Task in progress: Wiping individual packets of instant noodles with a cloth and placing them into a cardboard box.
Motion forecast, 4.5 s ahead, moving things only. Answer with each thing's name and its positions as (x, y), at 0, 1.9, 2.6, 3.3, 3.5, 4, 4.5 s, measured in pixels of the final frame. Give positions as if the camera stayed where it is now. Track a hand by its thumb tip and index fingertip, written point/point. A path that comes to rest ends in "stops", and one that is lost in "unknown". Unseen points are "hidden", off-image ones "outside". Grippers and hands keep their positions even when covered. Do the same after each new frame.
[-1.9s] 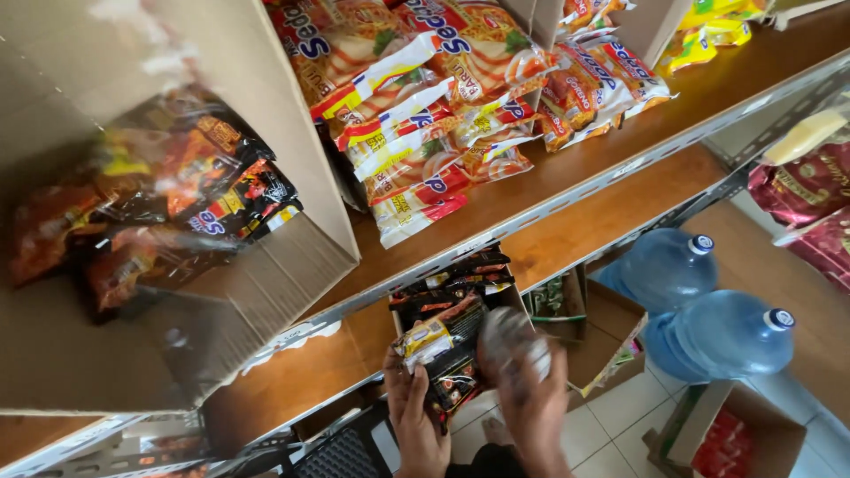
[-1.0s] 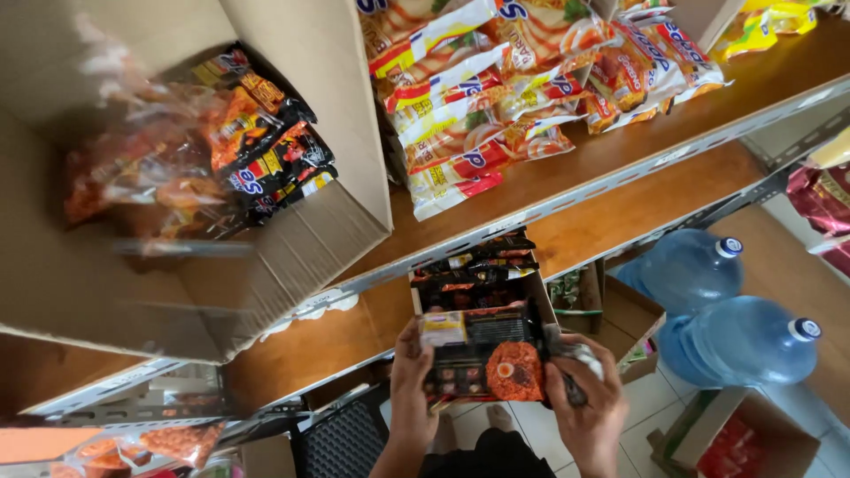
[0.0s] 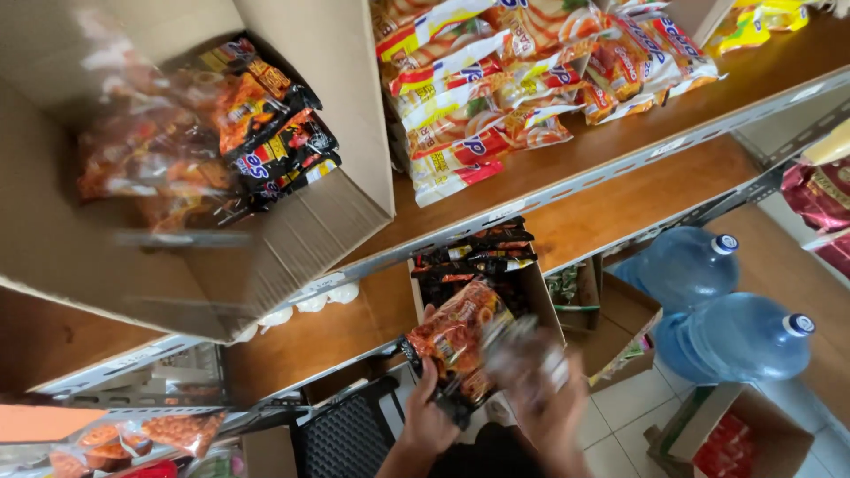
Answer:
grey checked cloth: (522, 356) (521, 328) (572, 345) (532, 342) (475, 395) (517, 377) (510, 368)
black and orange noodle packet: (456, 345) (440, 345) (479, 353) (468, 363) (475, 348) (467, 361) (487, 373)
left hand: (424, 356)/(437, 321) (391, 351)/(433, 330) (410, 339)/(440, 336) (434, 351)/(455, 318) (425, 346)/(436, 311) (450, 381)/(453, 320) (495, 427)/(507, 411)
right hand: (513, 375)/(527, 356) (547, 340)/(528, 338) (543, 358)/(543, 346) (521, 355)/(522, 337) (488, 400)/(482, 382) (501, 378)/(503, 359) (511, 385)/(503, 365)

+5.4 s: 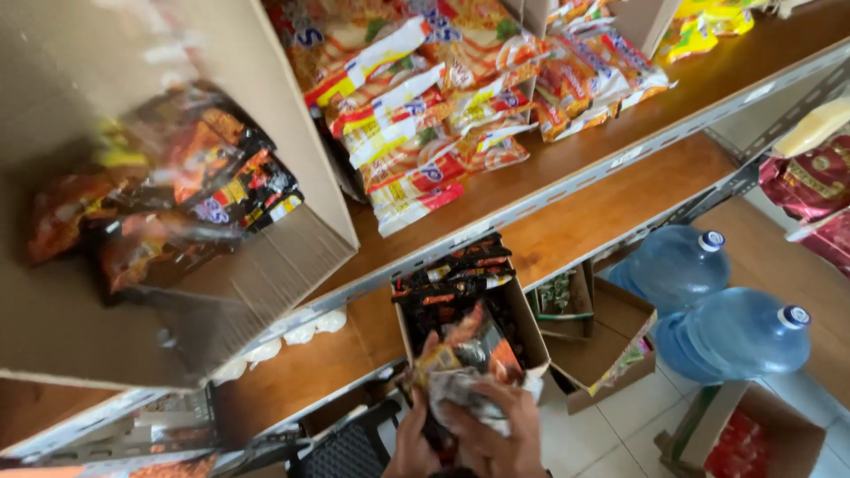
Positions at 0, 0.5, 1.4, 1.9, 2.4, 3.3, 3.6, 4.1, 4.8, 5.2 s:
grey checked cloth: (467, 398) (601, 379) (775, 353) (767, 352) (787, 364) (662, 408) (767, 368) (792, 356) (730, 399) (722, 388)
black and orange noodle packet: (465, 356) (525, 390) (678, 391) (697, 414) (684, 398) (653, 347) (663, 368) (716, 397) (629, 395) (630, 389)
left hand: (421, 385)/(447, 353) (467, 366)/(497, 335) (648, 397)/(643, 371) (678, 423)/(662, 372) (631, 375)/(645, 345) (583, 353)/(633, 361) (609, 357)/(634, 342) (693, 418)/(678, 371) (555, 366)/(574, 362) (540, 352)/(574, 337)
right hand: (522, 388)/(508, 368) (590, 389)/(579, 372) (753, 375)/(756, 364) (746, 363)/(750, 345) (766, 368)/(769, 349) (683, 422)/(685, 396) (754, 383)/(750, 372) (760, 372)/(765, 358) (729, 392)/(696, 375) (693, 396)/(688, 387)

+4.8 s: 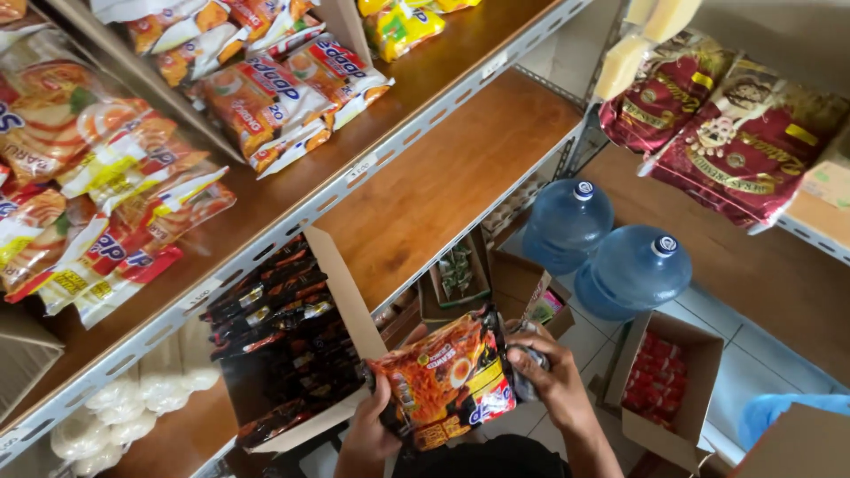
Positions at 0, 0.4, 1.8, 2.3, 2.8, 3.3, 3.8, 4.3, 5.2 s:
grey checked cloth: (527, 358) (508, 354) hidden hidden (396, 323) (411, 347) (409, 370) (309, 395) (291, 421)
black and orange noodle packet: (442, 381) (420, 382) outside outside outside outside stops
black and orange noodle packet: (275, 421) (275, 421) (275, 421) (275, 421) (275, 421) (275, 421) (320, 384) (281, 374) (284, 369)
left hand: (382, 370)/(414, 355) (330, 372)/(382, 340) outside outside outside (327, 372)/(321, 344) (345, 404)/(348, 365) (296, 374)/(308, 357) (266, 400)/(297, 377)
right hand: (517, 355)/(506, 341) (484, 369)/(481, 361) unknown

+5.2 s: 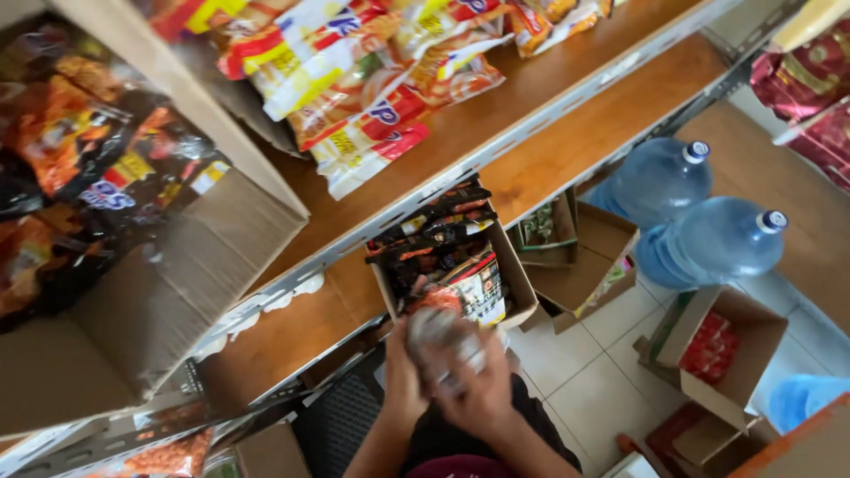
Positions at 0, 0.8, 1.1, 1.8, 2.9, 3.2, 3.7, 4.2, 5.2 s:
grey checked cloth: (444, 348) (493, 304) (497, 295) (455, 347) (521, 284) (545, 299) (550, 315) (531, 284) (509, 283)
black and orange noodle packet: (467, 292) (390, 339) (377, 340) (349, 331) (440, 325) (445, 333) (446, 331) (389, 346) (402, 338)
left hand: (402, 321)/(430, 304) (404, 318)/(425, 294) (406, 324)/(430, 310) (392, 322)/(421, 301) (418, 325)/(451, 315) (400, 324)/(432, 307) (404, 320)/(406, 295) (402, 332)/(426, 288) (395, 319)/(434, 291)
right hand: (446, 364)/(450, 333) (481, 322)/(485, 302) (480, 311)/(487, 292) (450, 366)/(453, 345) (515, 295)/(515, 277) (545, 312)/(529, 297) (516, 330)/(526, 322) (511, 306)/(512, 292) (492, 296)/(500, 279)

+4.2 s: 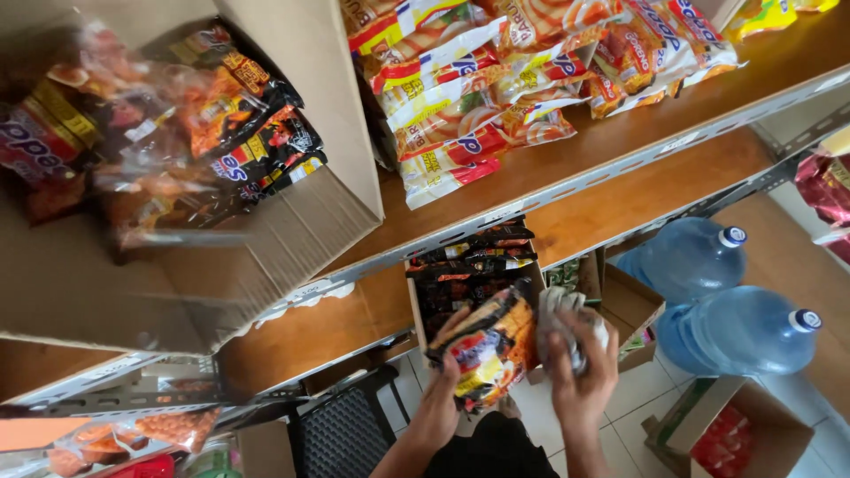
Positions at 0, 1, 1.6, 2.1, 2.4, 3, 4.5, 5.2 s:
grey checked cloth: (568, 328) (544, 324) (540, 348) (509, 365) (548, 315) (557, 330) (549, 316) (470, 364)
black and orange noodle packet: (485, 349) (477, 356) (472, 338) (481, 336) (493, 360) (478, 361) (480, 356) (468, 328)
left hand: (441, 351)/(465, 314) (430, 338)/(470, 318) (423, 334)/(469, 318) (435, 340)/(483, 329) (463, 354)/(482, 352) (433, 341)/(477, 323) (461, 360)/(459, 320) (436, 356)/(470, 357)
right hand: (545, 346)/(549, 332) (526, 334)/(536, 318) (517, 364)/(527, 345) (502, 372)/(506, 351) (537, 332)/(543, 316) (532, 345)/(541, 328) (540, 327)/(542, 318) (462, 376)/(465, 352)

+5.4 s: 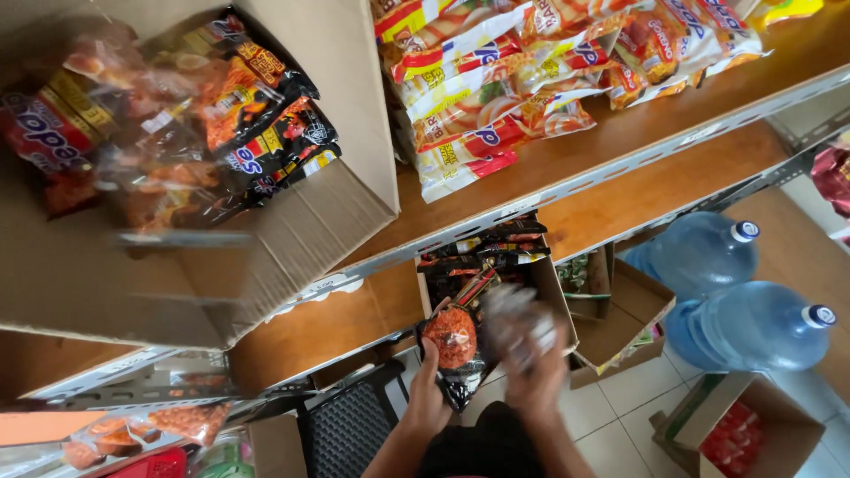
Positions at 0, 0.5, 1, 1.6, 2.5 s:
grey checked cloth: (518, 328) (566, 360) (533, 346) (523, 319) (472, 378)
black and orange noodle packet: (460, 339) (497, 340) (465, 339) (452, 350) (449, 324)
left hand: (424, 341)/(462, 335) (448, 327)/(446, 304) (460, 344)/(451, 309) (448, 354)/(465, 339) (395, 351)/(430, 321)
right hand: (512, 340)/(516, 321) (548, 357)/(551, 346) (510, 363)/(524, 341) (514, 336)/(525, 312) (462, 398)/(462, 377)

